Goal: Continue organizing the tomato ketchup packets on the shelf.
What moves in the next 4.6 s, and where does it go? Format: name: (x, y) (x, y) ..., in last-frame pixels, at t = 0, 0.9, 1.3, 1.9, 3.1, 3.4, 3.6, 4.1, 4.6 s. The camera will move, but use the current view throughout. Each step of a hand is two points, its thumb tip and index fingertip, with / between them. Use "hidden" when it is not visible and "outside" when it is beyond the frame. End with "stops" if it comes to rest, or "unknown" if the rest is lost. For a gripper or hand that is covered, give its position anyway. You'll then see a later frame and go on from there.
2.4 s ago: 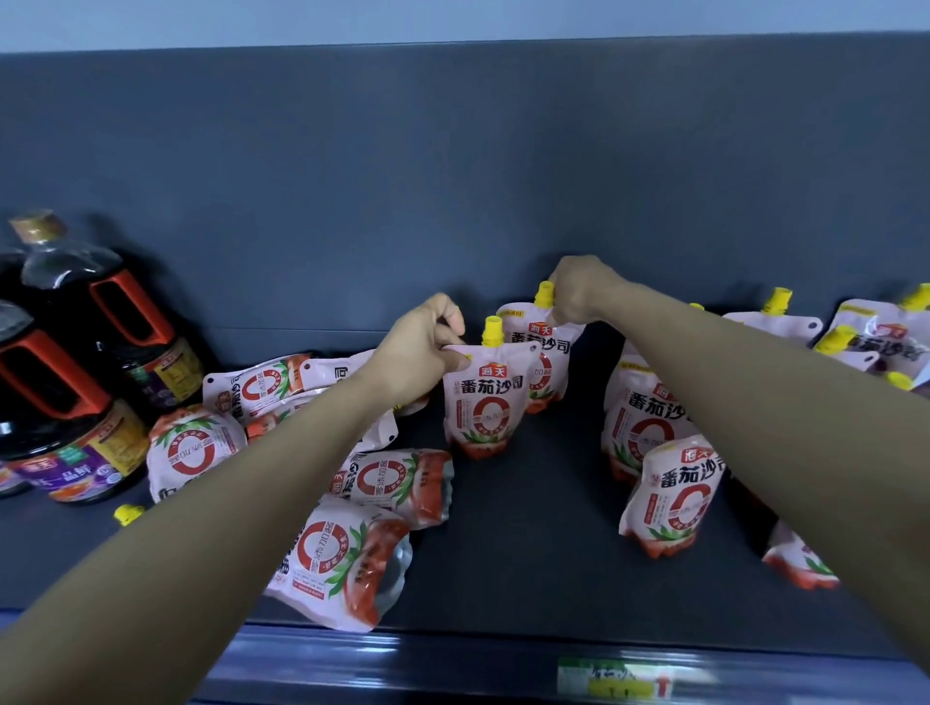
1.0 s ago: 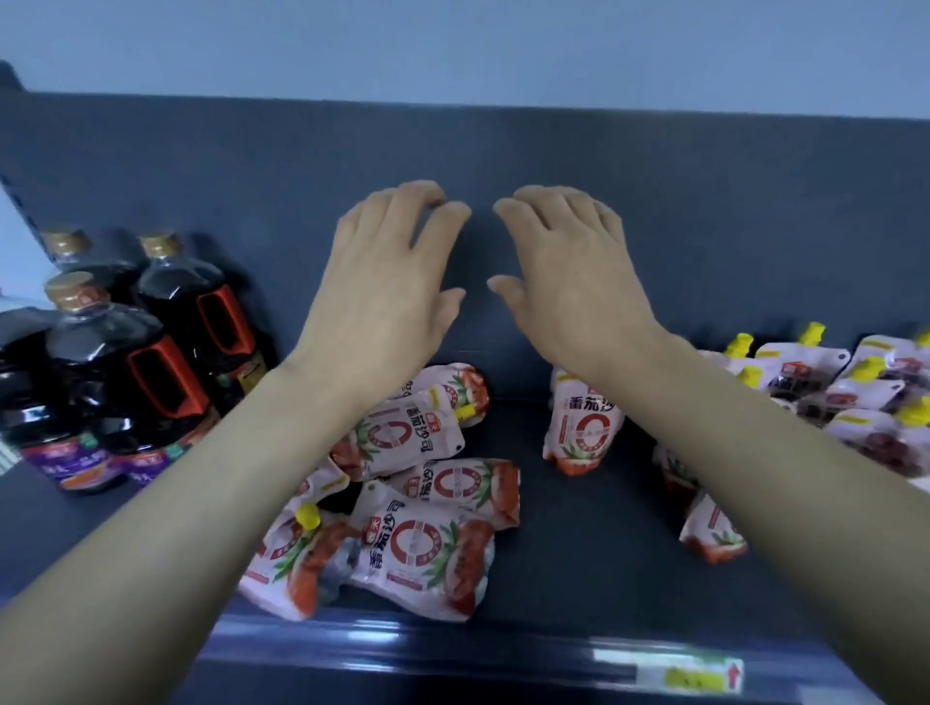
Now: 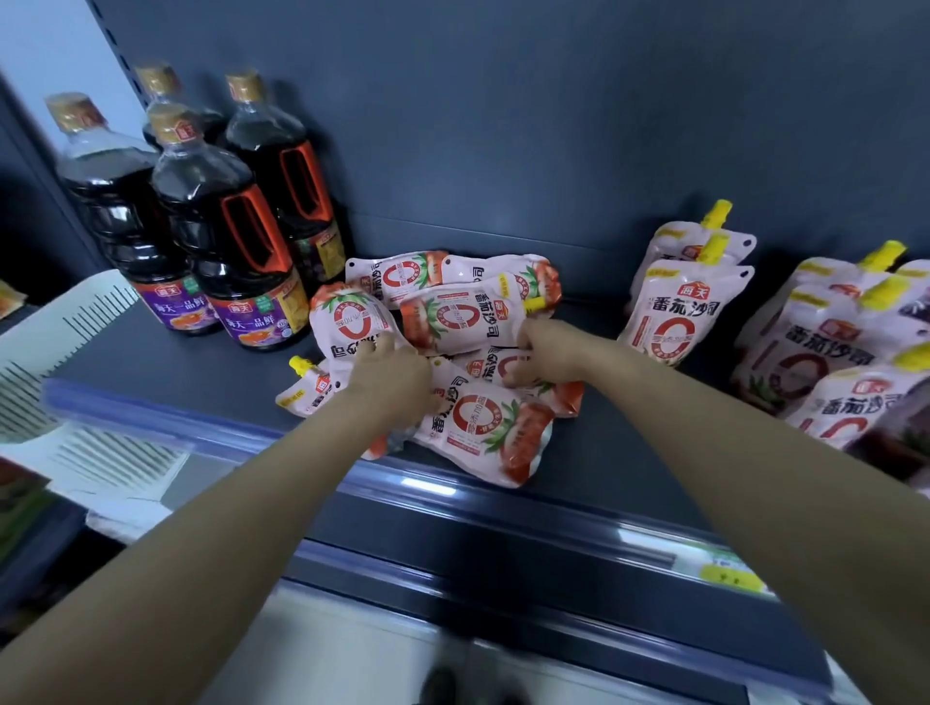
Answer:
pink ketchup pouch with yellow cap: (520, 378) (574, 378) (628, 359) (677, 376) (686, 337) stops
pink ketchup pouch with yellow cap: (482, 422) (500, 428) (541, 394) (587, 398) (669, 433) stops
left hand: (444, 400)/(410, 387) (451, 389)/(440, 388) (520, 323)/(526, 319) (600, 373)/(589, 346) (704, 215)/(707, 106) (618, 89)/outside outside (307, 90)/outside (352, 286)/(352, 233)
right hand: (499, 384)/(518, 363) (557, 375)/(557, 350) (641, 328)/(654, 325) (725, 319)/(726, 311) (726, 187)/(752, 127) (692, 59)/outside outside (395, 99)/outside (478, 325)/(506, 317)

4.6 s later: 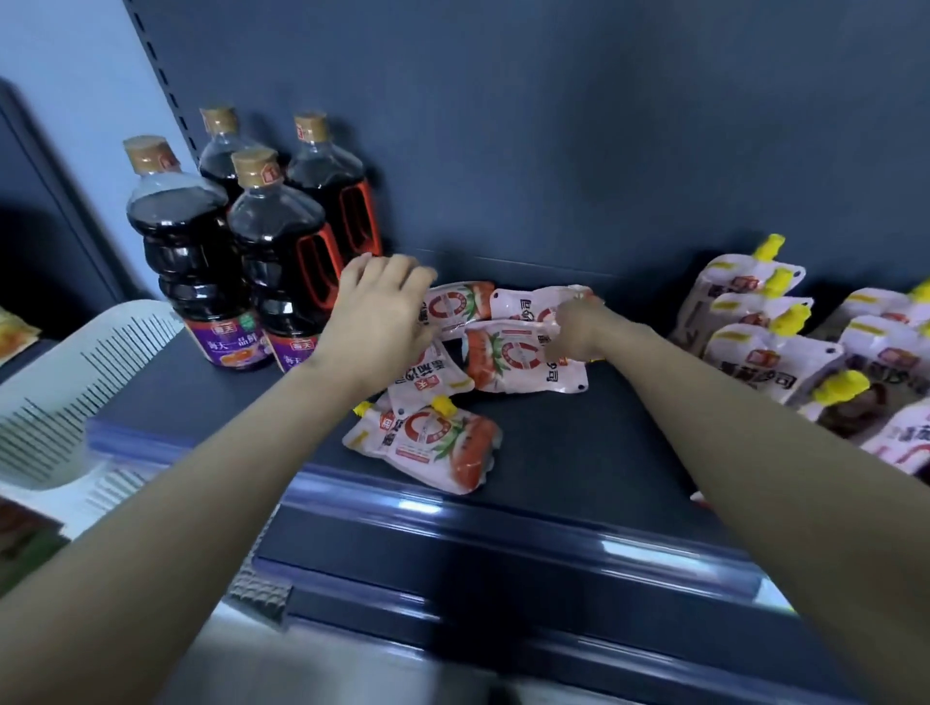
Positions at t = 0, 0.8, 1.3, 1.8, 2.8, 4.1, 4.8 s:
pink ketchup pouch with yellow cap: (523, 358) (561, 328) (600, 337) (640, 321) (628, 295) (629, 265) (629, 265)
pink ketchup pouch with yellow cap: (538, 305) (538, 305) (533, 340) (550, 319) (516, 320) (595, 323) (595, 323)
left hand: (428, 324)/(426, 272) (492, 317)/(487, 284) (499, 372)/(487, 349) (512, 337)/(496, 325) (506, 295)/(508, 286) (524, 131)/(521, 45) (379, 301)/(359, 225)
right hand: (539, 358)/(564, 348) (584, 299)/(611, 283) (615, 297)/(623, 289) (668, 261)/(661, 252) (645, 258)/(649, 253) (611, 93)/(612, 18) (440, 255)/(437, 191)

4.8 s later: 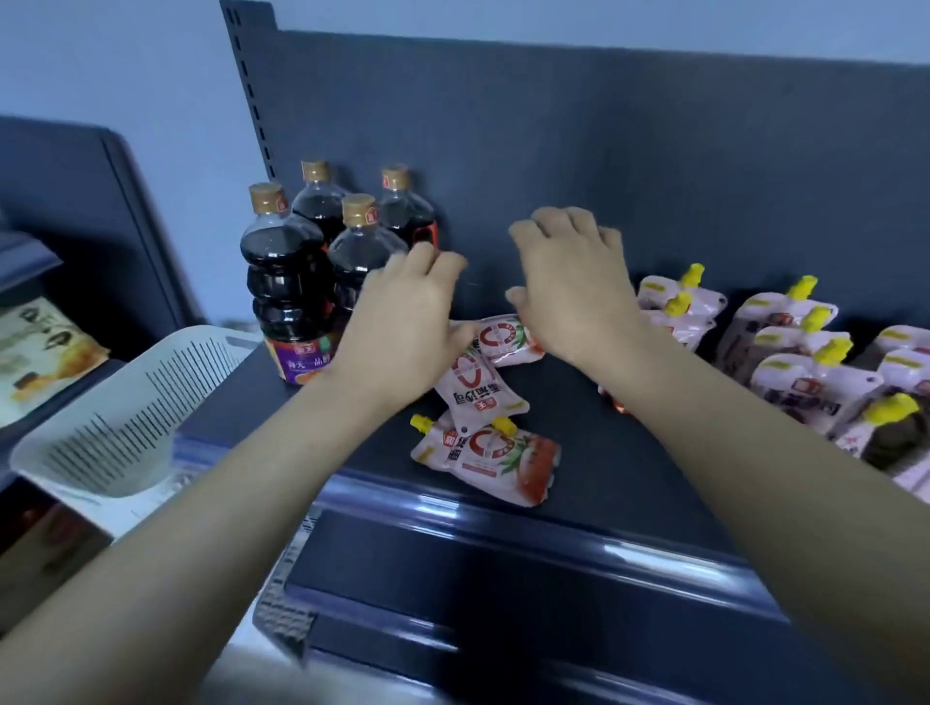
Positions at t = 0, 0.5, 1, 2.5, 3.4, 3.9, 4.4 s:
pink ketchup pouch with yellow cap: (472, 382) (465, 379) (470, 380) (687, 400) (660, 372) stops
pink ketchup pouch with yellow cap: (491, 458) (495, 459) (498, 468) (630, 432) (654, 439) stops
left hand: (474, 323)/(458, 259) (436, 443)/(415, 428) (440, 450)/(425, 446) (647, 389)/(644, 386) (583, 262)/(577, 225) (476, 281)/(476, 233) (452, 288)/(450, 254)
right hand: (525, 285)/(522, 232) (478, 419)/(495, 408) (497, 426)/(504, 403) (707, 340)/(695, 329) (649, 236)/(642, 217) (527, 260)/(517, 232) (486, 335)/(479, 306)

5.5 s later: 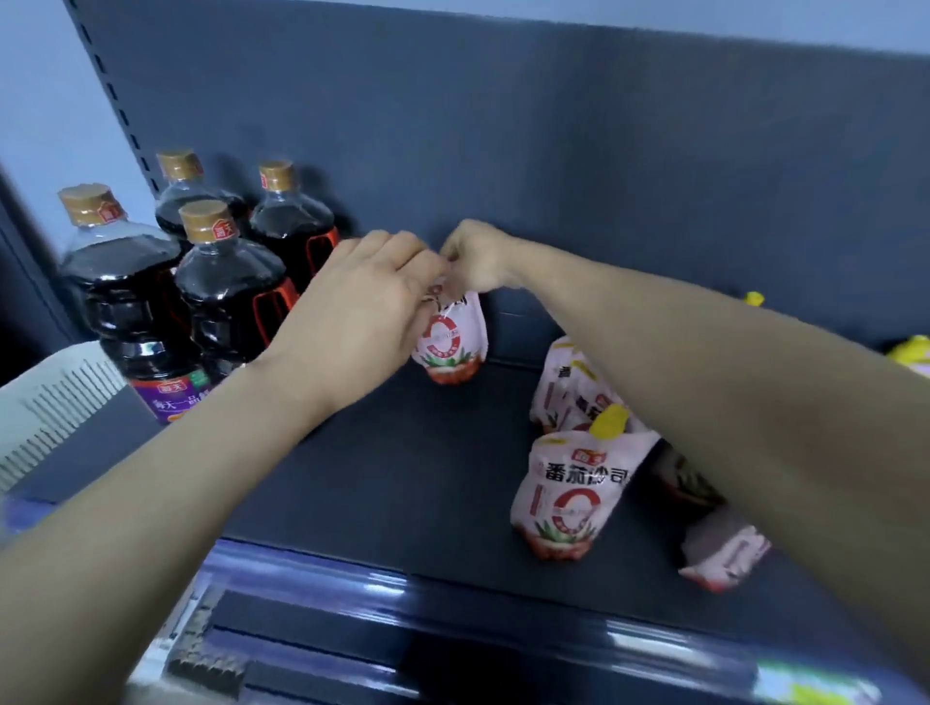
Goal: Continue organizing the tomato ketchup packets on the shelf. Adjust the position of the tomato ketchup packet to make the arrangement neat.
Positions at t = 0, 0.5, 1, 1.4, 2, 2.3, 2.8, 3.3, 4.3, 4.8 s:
pink ketchup pouch with yellow cap: (450, 331) (668, 165) (917, 230) outside outside outside outside stops
left hand: (427, 299)/(437, 271) (636, 289)/(661, 243) (806, 336)/(836, 284) outside outside outside outside outside outside outside
right hand: (446, 298)/(450, 295) (697, 136)/(730, 125) outside outside outside outside outside outside outside outside

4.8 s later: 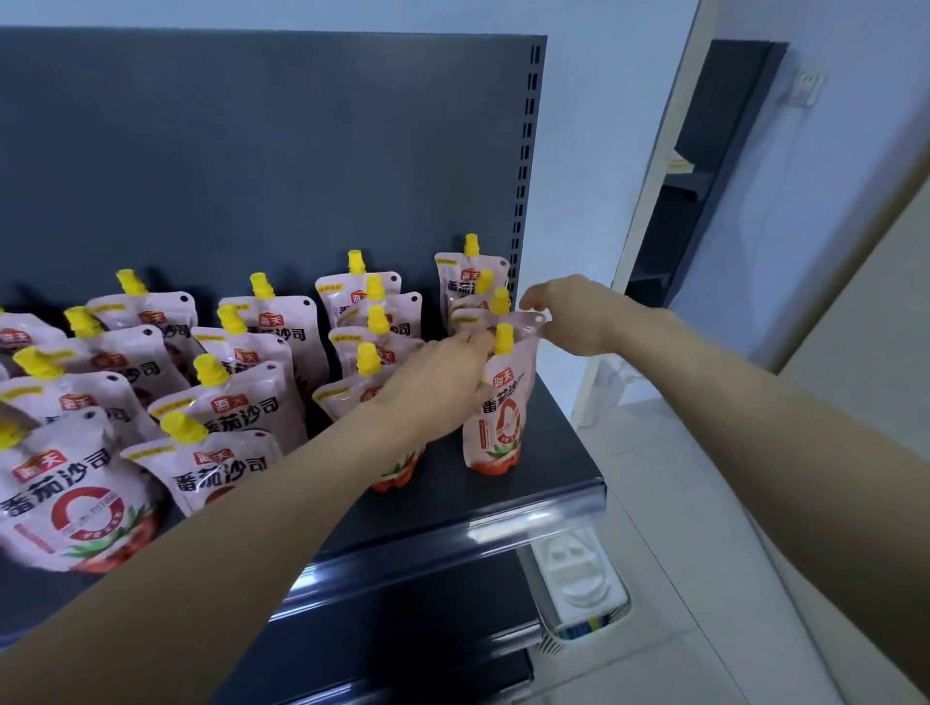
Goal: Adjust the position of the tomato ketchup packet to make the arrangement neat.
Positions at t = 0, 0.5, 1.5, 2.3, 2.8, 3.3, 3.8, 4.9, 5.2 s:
pink ketchup pouch with yellow cap: (498, 410) (516, 418) (525, 435) stops
pink ketchup pouch with yellow cap: (501, 326) (503, 332) (490, 348) (506, 354) (496, 362) stops
left hand: (492, 378)/(486, 356) (505, 393)/(495, 394) (512, 409)/(526, 420) (491, 329)/(484, 316) (471, 342)/(453, 345) (470, 345)/(450, 348) (472, 344)/(450, 347) (450, 303)/(443, 297) (446, 304)/(433, 302)
right hand: (546, 319)/(527, 314) (531, 323)/(554, 333) (513, 341)/(518, 346) (521, 294)/(508, 284) (481, 299)/(494, 299) (478, 303)/(503, 299) (507, 274)/(486, 279) (486, 258)/(490, 266) (487, 232)/(487, 238)

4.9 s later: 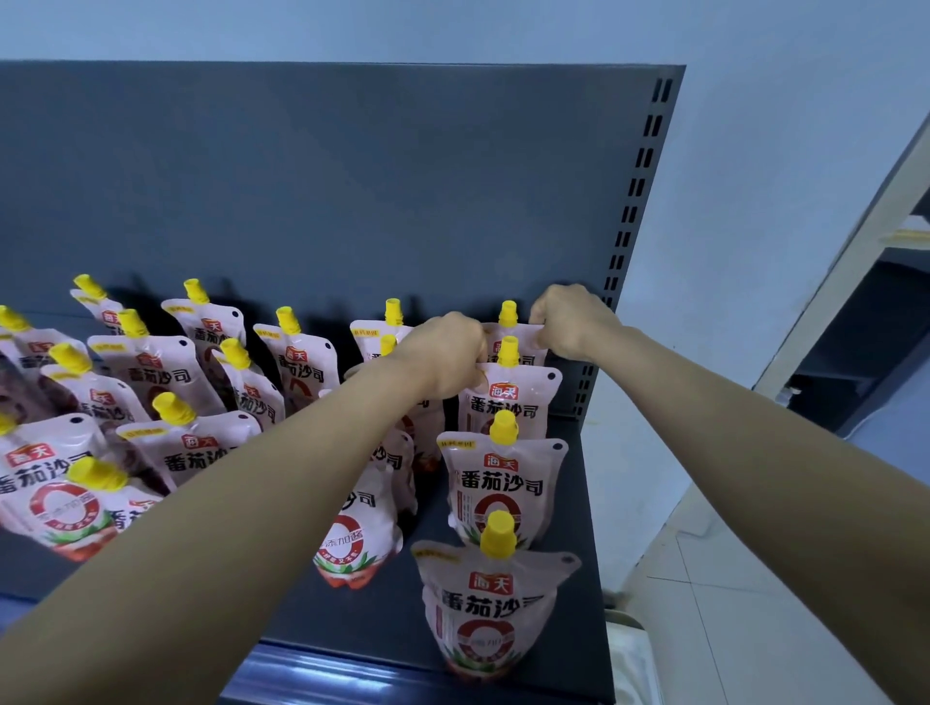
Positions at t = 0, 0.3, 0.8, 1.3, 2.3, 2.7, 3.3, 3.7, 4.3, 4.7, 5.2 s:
pink ketchup pouch with yellow cap: (509, 400) (507, 399) (488, 412) stops
pink ketchup pouch with yellow cap: (353, 531) (353, 531) (353, 531) (326, 537) (294, 582) stops
pink ketchup pouch with yellow cap: (343, 456) (343, 456) (343, 456) (328, 459) (268, 498) (328, 470) (329, 465) (323, 469) stops
pink ketchup pouch with yellow cap: (389, 392) (389, 392) (389, 392) (382, 394) (367, 398) (391, 397) (371, 392) (341, 398) (358, 393) (354, 393) (343, 396)
pink ketchup pouch with yellow cap: (384, 339) (384, 339) (384, 339) (384, 339) (384, 339) (384, 339) (384, 339) (384, 339) (402, 343) (401, 338) hidden
left hand: (481, 384)/(462, 380) (475, 384)/(454, 381) (370, 377)/(369, 368) (289, 502)/(227, 508) (254, 430)/(267, 422) (317, 437)/(297, 444) (312, 439)/(284, 439) (295, 351)/(310, 347) (346, 373)/(308, 365) (335, 365)/(332, 362) (116, 394)/(123, 394)
right hand: (551, 336)/(552, 347) (553, 306)/(554, 313) (406, 370)/(407, 367) (358, 416)/(375, 418) (379, 362)/(364, 359) (372, 372)/(403, 363) (349, 364)/(377, 359) (396, 293)/(402, 301) (377, 327)/(394, 324) (386, 305)/(407, 295) (235, 382)/(249, 375)

